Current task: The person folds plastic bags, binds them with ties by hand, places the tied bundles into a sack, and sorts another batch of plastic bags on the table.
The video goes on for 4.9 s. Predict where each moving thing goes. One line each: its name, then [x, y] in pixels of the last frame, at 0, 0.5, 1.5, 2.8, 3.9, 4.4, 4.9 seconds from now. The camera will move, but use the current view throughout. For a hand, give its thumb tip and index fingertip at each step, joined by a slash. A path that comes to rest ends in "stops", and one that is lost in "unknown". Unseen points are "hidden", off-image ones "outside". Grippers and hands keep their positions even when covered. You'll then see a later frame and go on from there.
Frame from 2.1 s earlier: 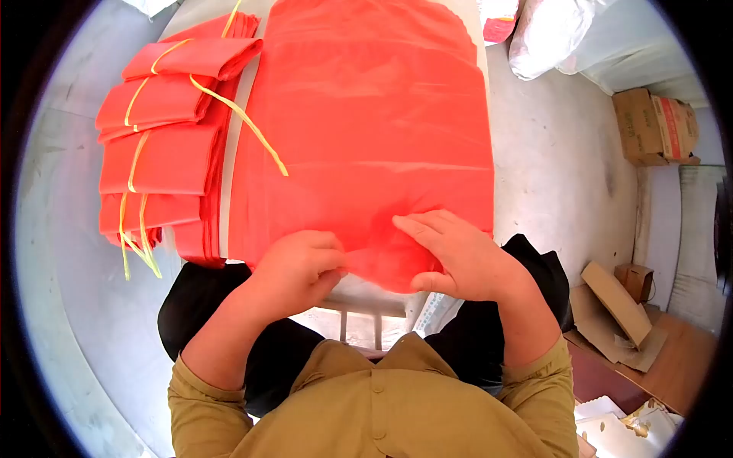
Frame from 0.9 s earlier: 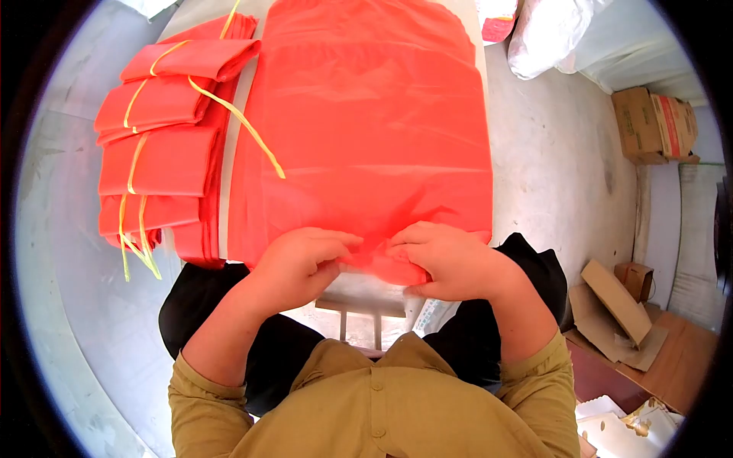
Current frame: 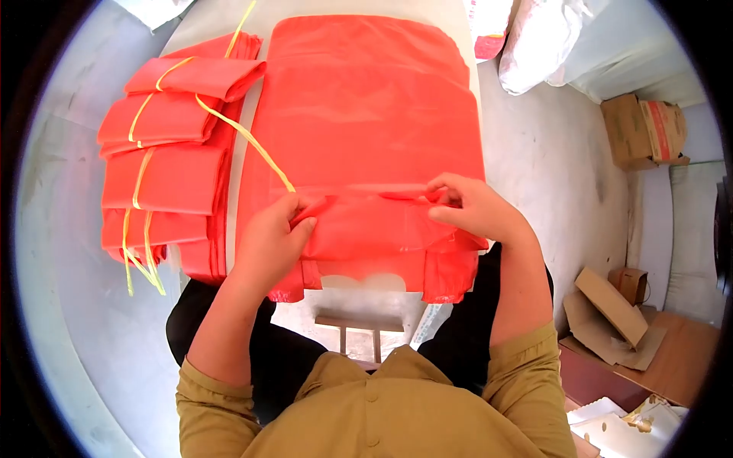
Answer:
batch of red plastic bags: [366, 189] [382, 188] [376, 188] [383, 167] [392, 158] [403, 183] [393, 175]
left hand: [310, 221]/[309, 208] [309, 213]/[304, 209] [293, 259]/[300, 219] [278, 170]/[270, 144] [303, 213]/[320, 166] [290, 220]/[302, 204] [343, 202]/[356, 156]
right hand: [437, 213]/[433, 197] [459, 223]/[462, 222] [476, 243]/[467, 219] [479, 148]/[478, 147] [467, 196]/[452, 165] [496, 215]/[481, 202] [456, 187]/[456, 150]

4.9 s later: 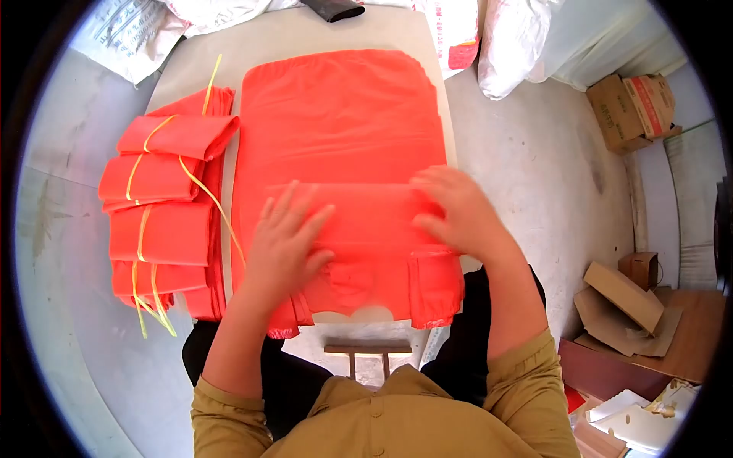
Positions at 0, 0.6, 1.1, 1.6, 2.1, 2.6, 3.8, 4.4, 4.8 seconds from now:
batch of red plastic bags: [361, 215] [373, 222] [372, 219] [367, 203] [356, 217] [353, 222] [359, 233] [363, 233] [331, 252]
yellow tie strip: [204, 188] [204, 188] [204, 188] [204, 188] [204, 188] [204, 188] [204, 188] [190, 182] [230, 199]
left hand: [318, 246]/[323, 204] [330, 256]/[337, 215] [329, 237]/[335, 217] [327, 244]/[327, 216] [332, 269]/[323, 211] [328, 280]/[336, 242] [334, 296]/[335, 253] [258, 238]/[232, 214] [301, 264]/[318, 245]
right hand: [426, 217]/[421, 181] [404, 246]/[379, 213] [425, 234]/[411, 216] [480, 166]/[496, 138] [385, 210]/[396, 165] [366, 217]/[350, 186] [363, 236]/[401, 189] [370, 231]/[382, 201] [343, 236]/[337, 223]

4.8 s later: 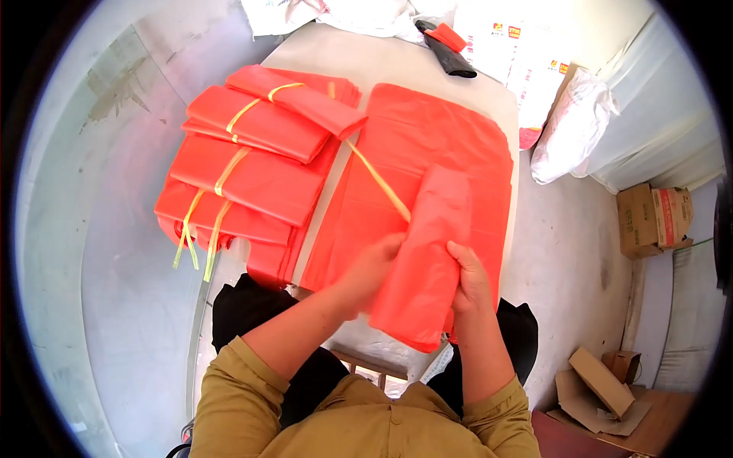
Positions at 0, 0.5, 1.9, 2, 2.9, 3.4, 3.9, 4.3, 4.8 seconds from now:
batch of red plastic bags: [428, 254] [444, 258] [449, 236] stops
yellow tie strip: [378, 179] [399, 186] [465, 251] [465, 252] [433, 222] [433, 231] [426, 233] [427, 233] [436, 224]
left hand: [411, 253]/[421, 245] [424, 243]/[438, 246] [379, 231]/[376, 228] [388, 236]/[381, 233] [432, 234]/[434, 233] [430, 236]/[433, 226] [405, 227]/[404, 225] [403, 227]/[400, 227] [434, 242]/[440, 235]
right hand: [450, 243]/[438, 234] [457, 254]/[451, 231] [491, 263]/[490, 265] [500, 265]/[500, 267] [441, 244]/[436, 233] [443, 245]/[442, 241] [450, 241]/[457, 249] [448, 232]/[444, 245] [435, 238]/[431, 239]

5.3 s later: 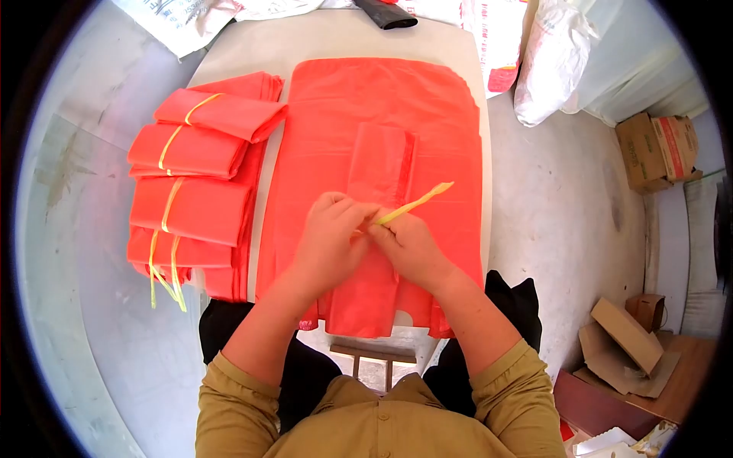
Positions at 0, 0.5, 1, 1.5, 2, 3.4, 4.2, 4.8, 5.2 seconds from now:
batch of red plastic bags: [372, 229] [372, 229] [372, 229] [372, 229] [376, 231] [389, 231] [410, 243] [412, 246] [407, 239]
yellow tie strip: [381, 220] [371, 221] [370, 224] [371, 233] [372, 230] [381, 227] [390, 225] [388, 222] [383, 219]
left hand: [361, 232]/[371, 210] [363, 227]/[362, 227] [362, 229]/[362, 230] [361, 226]/[359, 227] [342, 225]/[335, 204] [371, 255]/[372, 239] [374, 264]/[373, 245] [369, 246]/[372, 242] [363, 243]/[370, 241]
right hand: [370, 228]/[369, 227] [378, 229]/[375, 218] [378, 230]/[374, 213] [378, 235]/[377, 230] [404, 242]/[410, 197] [416, 230]/[429, 190] [582, 226]/[582, 204] [475, 357]/[469, 352] [483, 335]/[480, 333]

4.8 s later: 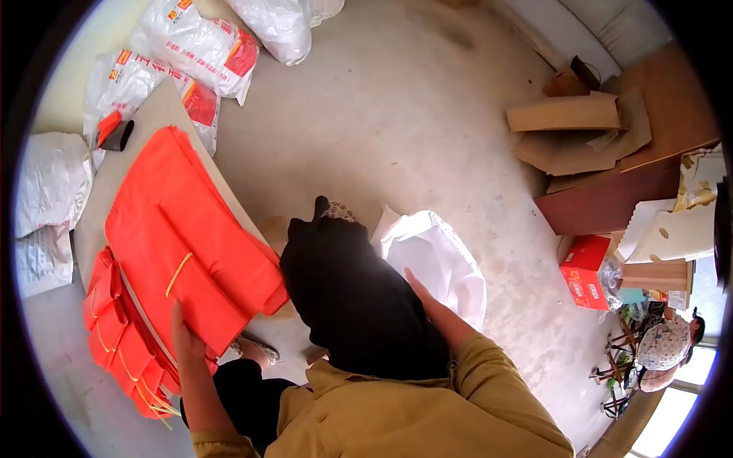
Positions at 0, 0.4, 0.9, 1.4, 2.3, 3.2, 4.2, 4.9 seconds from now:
batch of red plastic bags: [186, 278] [183, 277] [184, 276] [182, 275] [174, 276] [423, 239] [412, 220] [415, 221]
yellow tie strip: [179, 274] [178, 273] [178, 273] [178, 273] [161, 265] [419, 236] stops
open white woven sack: [435, 266] [430, 256] [424, 252] [421, 248] [415, 215] stops
left hand: [176, 299]/[188, 291] [174, 300]/[188, 291] [174, 301]/[188, 291] [176, 301]/[185, 295] [164, 300]/[175, 290] [378, 319]/[393, 288] [368, 318]/[396, 290] [365, 319]/[395, 290]
right hand: [398, 279]/[399, 275] [383, 256]/[391, 252] [373, 257]/[393, 245] [371, 240]/[387, 235] [374, 210]/[378, 200] [426, 239]/[419, 232] [420, 259]/[430, 242] [415, 286]/[419, 283]

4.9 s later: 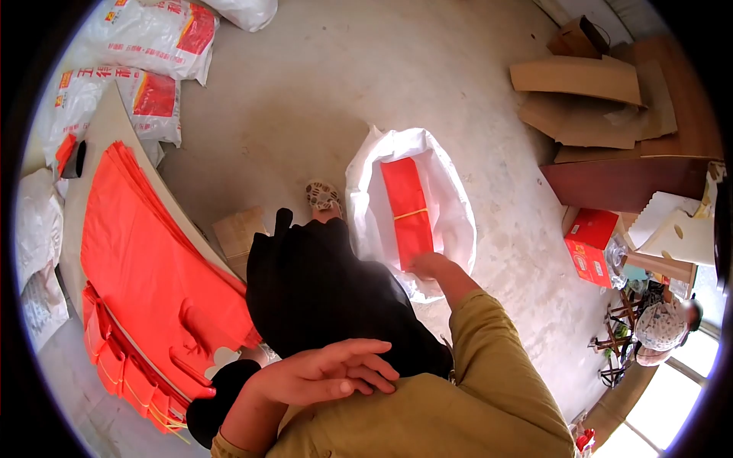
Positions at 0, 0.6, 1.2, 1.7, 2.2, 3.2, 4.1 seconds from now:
yellow tie strip: [410, 213] [414, 230] stops
red bag bundle with yellow tie: [96, 326] [96, 326] [96, 326] [96, 326] [98, 330] [213, 306] [422, 229]
left hand: [351, 389]/[385, 344] [350, 390]/[385, 344] [292, 438]/[359, 358] [106, 366]/[107, 354] [92, 337]/[95, 326] outside/[283, 431] [332, 376]/[348, 367]
right hand: [412, 272]/[416, 267] [420, 270]/[420, 266] [414, 245]/[418, 240] [416, 247]/[418, 241] [419, 239]/[419, 235] [208, 360]/[193, 324] [439, 250]/[430, 228]

